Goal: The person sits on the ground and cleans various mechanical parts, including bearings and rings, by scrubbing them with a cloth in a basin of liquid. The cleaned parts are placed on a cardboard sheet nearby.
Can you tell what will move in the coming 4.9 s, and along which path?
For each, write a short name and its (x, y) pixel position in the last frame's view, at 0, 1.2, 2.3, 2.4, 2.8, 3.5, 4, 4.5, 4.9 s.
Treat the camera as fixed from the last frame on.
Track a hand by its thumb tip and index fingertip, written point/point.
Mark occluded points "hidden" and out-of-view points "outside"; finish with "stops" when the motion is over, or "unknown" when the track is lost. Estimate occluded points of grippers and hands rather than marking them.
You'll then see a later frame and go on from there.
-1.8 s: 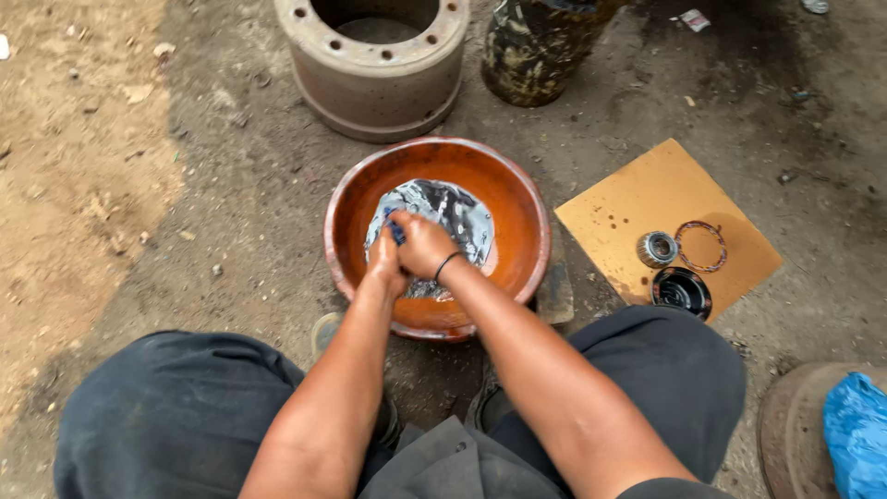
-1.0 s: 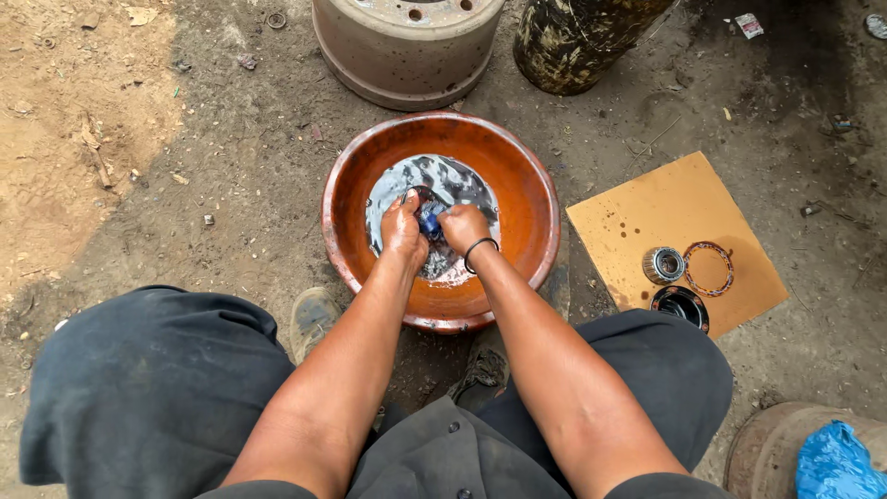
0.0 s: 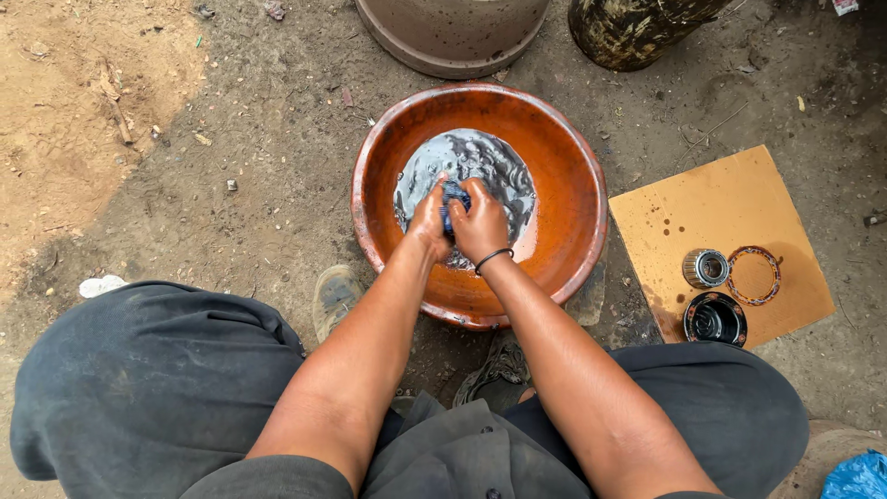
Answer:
perforated metal ring: hidden (440, 224) (592, 223) (594, 194) (589, 217) (596, 230) (536, 211) (566, 149) (596, 183)
dark blue cloth: (455, 208) (481, 250) stops
left hand: (443, 173)/(463, 187) (439, 201)/(451, 201) (532, 289)/(509, 261) (499, 266)/(472, 247) (443, 256)/(417, 239) (432, 254)/(411, 240) (519, 201)/(520, 205) (471, 235)/(454, 231) (444, 259)/(425, 244)
right hand: (458, 202)/(464, 193) (481, 230)/(490, 229) (592, 199)/(609, 214) (602, 190)/(615, 205) (602, 201)/(615, 215) (600, 213)/(613, 218) (553, 204)/(559, 212) (581, 165)/(585, 177) (609, 187)/(615, 201)

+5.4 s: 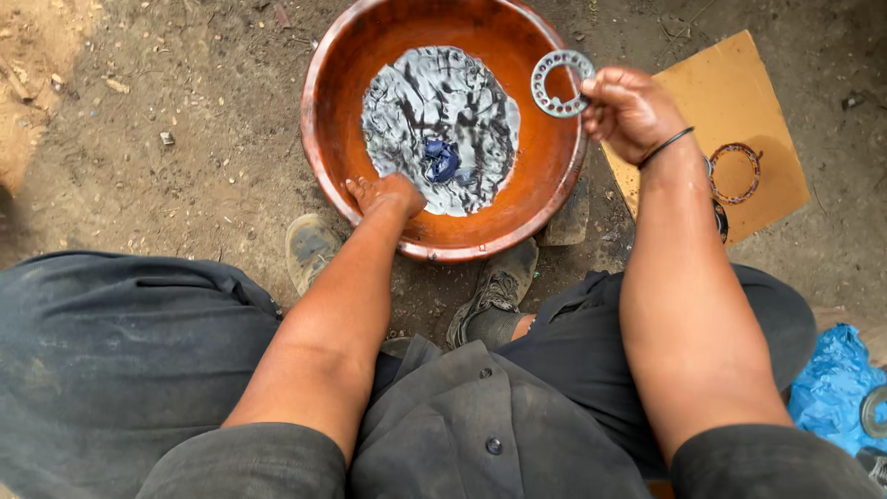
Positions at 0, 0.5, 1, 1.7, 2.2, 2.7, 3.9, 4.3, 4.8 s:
perforated metal ring: (563, 83) (561, 155) (494, 130) (473, 133) (492, 123) (497, 121) (619, 166) (601, 187) (583, 205)
left hand: (409, 196)/(390, 188) (414, 197)/(395, 190) (461, 125)/(466, 133) (452, 121)/(455, 129) (462, 114)/(466, 111) (485, 112)/(492, 103) (560, 220)/(548, 178) stops
right hand: (582, 109)/(590, 122) (568, 138)/(580, 149) (514, 127)/(522, 136) (459, 164)/(475, 99) (525, 79)/(477, 130) (501, 121)/(502, 134) (622, 173)/(623, 184) (602, 187)/(605, 200) (596, 202)/(595, 212)

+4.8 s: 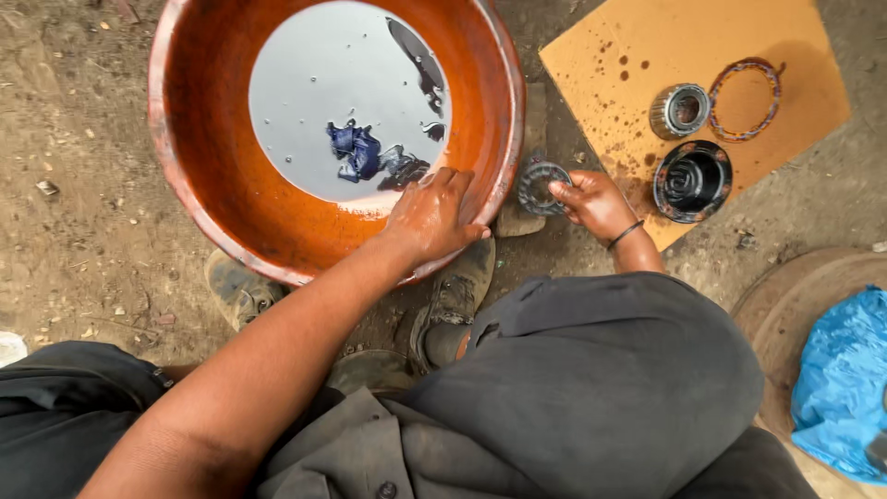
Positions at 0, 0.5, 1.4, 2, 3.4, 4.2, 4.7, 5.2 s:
perforated metal ring: (545, 189) (562, 173) (565, 165) (546, 201) (595, 172) (565, 168) (541, 173) (546, 161)
left hand: (484, 234)/(468, 173) (484, 236)/(467, 174) (484, 238)/(466, 175) (484, 239)/(463, 176) (480, 234)/(459, 181) (477, 234)/(453, 182) (472, 238)/(448, 184) (473, 241)/(446, 188)
right hand: (559, 184)/(561, 195) (573, 169)/(573, 164) (570, 153)/(570, 156) (543, 193)/(558, 200) (599, 187)/(594, 184) (591, 172)/(591, 188) (558, 170)/(561, 185) (565, 145)/(567, 160)

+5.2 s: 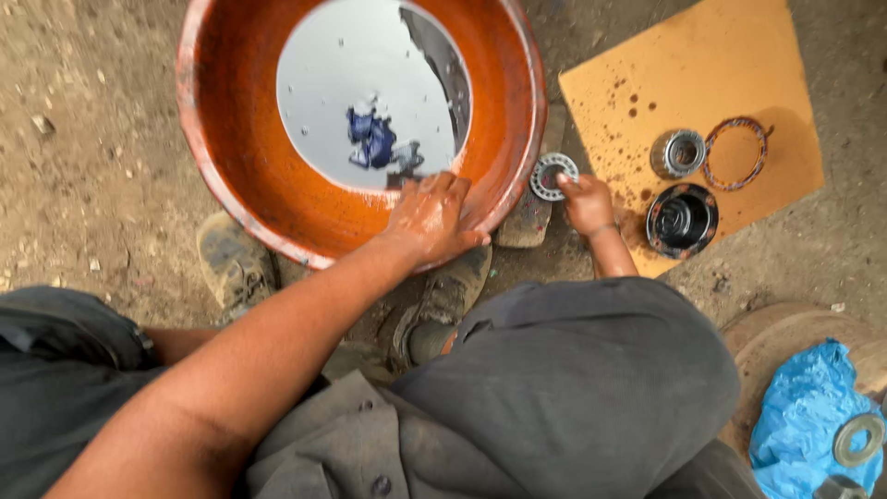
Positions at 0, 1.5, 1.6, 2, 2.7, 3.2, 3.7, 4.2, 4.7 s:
perforated metal ring: (554, 176) (661, 157) (568, 168) (522, 149) (384, 95) (301, 116) (321, 135) (341, 107) (309, 91)
dark blue cloth: (370, 137) (370, 137) (370, 137) (370, 137) (386, 158) (392, 166) (378, 140) (355, 98) (311, 109)
left hand: (486, 241)/(465, 186) (457, 162)/(444, 167) (453, 164)/(441, 168) (439, 160)/(427, 164) (359, 7)/(415, 35) (264, 53)/(321, 85) (283, 69)/(337, 105) (290, 50)/(355, 62) (231, 18)/(336, 52)
right hand: (575, 164)/(574, 179) (653, 139)/(641, 152) (603, 153)/(597, 163) (607, 153)/(604, 166) (401, 80)/(417, 91) (396, 171)/(394, 151) (399, 163)/(393, 148) (342, 82)/(362, 74) (309, 121)/(319, 102)

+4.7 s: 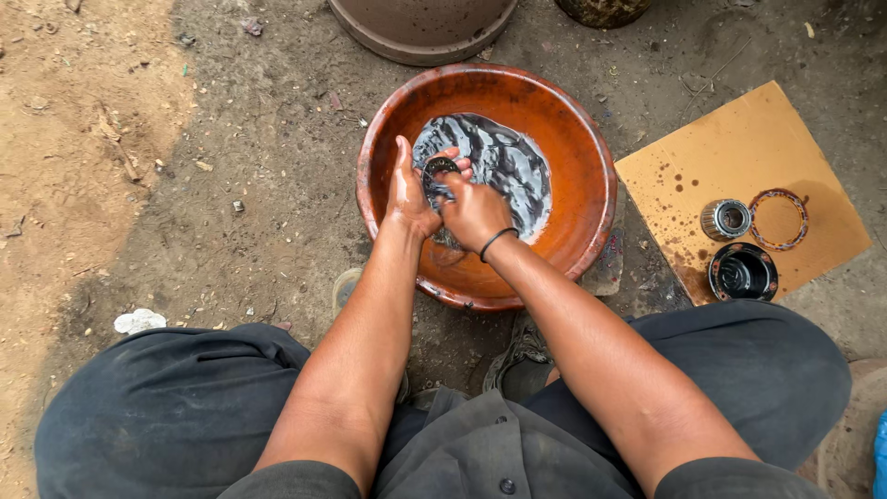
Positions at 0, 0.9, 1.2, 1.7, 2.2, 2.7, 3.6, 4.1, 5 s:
perforated metal ring: (441, 179) (449, 205) (451, 213) (455, 219) (441, 215) hidden hidden hidden (466, 206)
dark blue cloth: (441, 191) (486, 207) (506, 208) (494, 211) (465, 206) (428, 200) (492, 174) (486, 176) hidden
left hand: (399, 136)/(460, 153) (473, 175)/(495, 191) (443, 185)/(469, 196) (441, 194)/(469, 198) (430, 189)/(452, 193) (420, 174)/(442, 182) (472, 178)/(492, 187) (469, 174)/(489, 188) (452, 183)/(471, 191)
right hand: (443, 199)/(449, 186) (496, 183)/(505, 174) (514, 208)/(515, 192) (502, 227)/(495, 206) (500, 246)/(488, 221) (435, 202)/(438, 195) (491, 179)/(500, 173) (498, 185)/(499, 179) (492, 244)/(495, 222)

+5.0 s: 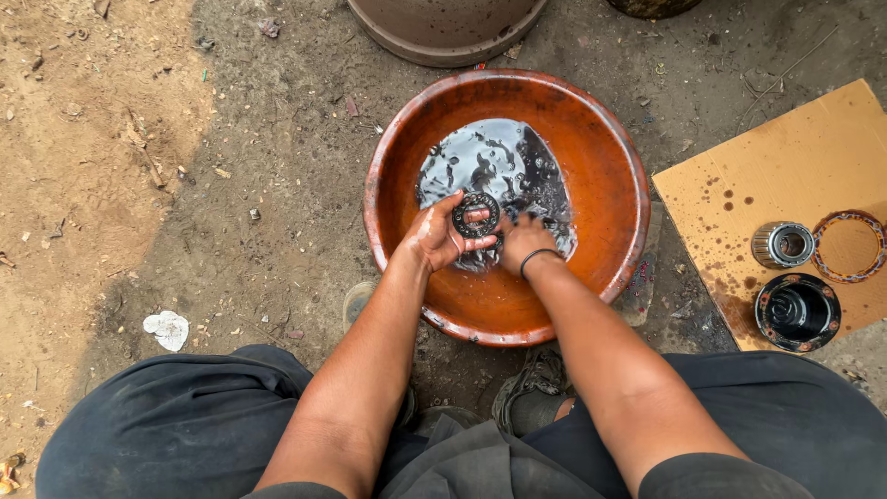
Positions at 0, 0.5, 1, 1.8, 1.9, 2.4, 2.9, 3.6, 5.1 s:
perforated metal ring: (475, 215) (459, 218) (459, 215) (459, 210) (458, 213) (455, 211) hidden hidden (440, 224)
dark blue cloth: hidden hidden (439, 185) (478, 200) (485, 189) (476, 205) (459, 204) (443, 225) hidden
left hand: (461, 191)/(481, 198) (450, 191)/(472, 195) (431, 181)/(459, 185) (444, 179)/(467, 186) (444, 179)/(464, 190) (443, 179)/(452, 185) (441, 181)/(459, 184) (425, 175)/(462, 185) (429, 197)/(455, 200)
right hand: (505, 251)/(510, 228) (506, 259)/(496, 249) (454, 202)/(455, 182) (489, 202)/(492, 191) (480, 199)/(484, 189) (484, 210)/(490, 203) (449, 202)/(453, 190) (443, 224)/(439, 209) (504, 259)/(492, 242)

